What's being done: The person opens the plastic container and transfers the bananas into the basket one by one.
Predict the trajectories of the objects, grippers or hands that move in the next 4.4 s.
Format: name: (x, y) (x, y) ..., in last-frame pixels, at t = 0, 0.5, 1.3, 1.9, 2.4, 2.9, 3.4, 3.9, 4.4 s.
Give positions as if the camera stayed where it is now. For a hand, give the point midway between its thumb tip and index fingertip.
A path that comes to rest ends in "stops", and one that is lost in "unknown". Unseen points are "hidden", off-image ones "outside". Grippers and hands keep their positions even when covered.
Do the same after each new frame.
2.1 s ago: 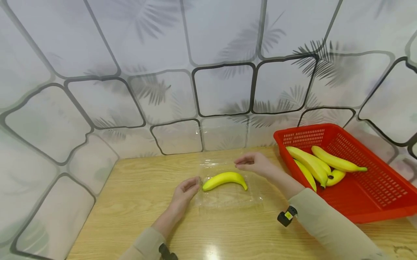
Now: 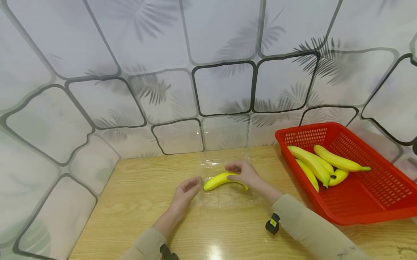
yellow banana: (225, 178) (224, 178) (225, 179) (225, 179) (225, 180) (225, 180) (224, 177) (224, 170) (226, 165)
right hand: (226, 172) (226, 173) (227, 176) (228, 178) (229, 179) (229, 181) (228, 176) (228, 169) (231, 164)

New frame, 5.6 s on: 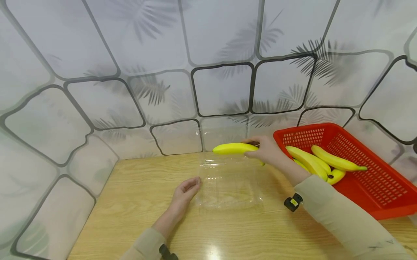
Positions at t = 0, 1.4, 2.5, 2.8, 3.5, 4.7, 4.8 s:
yellow banana: (238, 148) (271, 137) (302, 139) (307, 141) (310, 148) (314, 153) (315, 153)
right hand: (242, 148) (273, 137) (308, 140) (315, 143) (319, 149) unknown

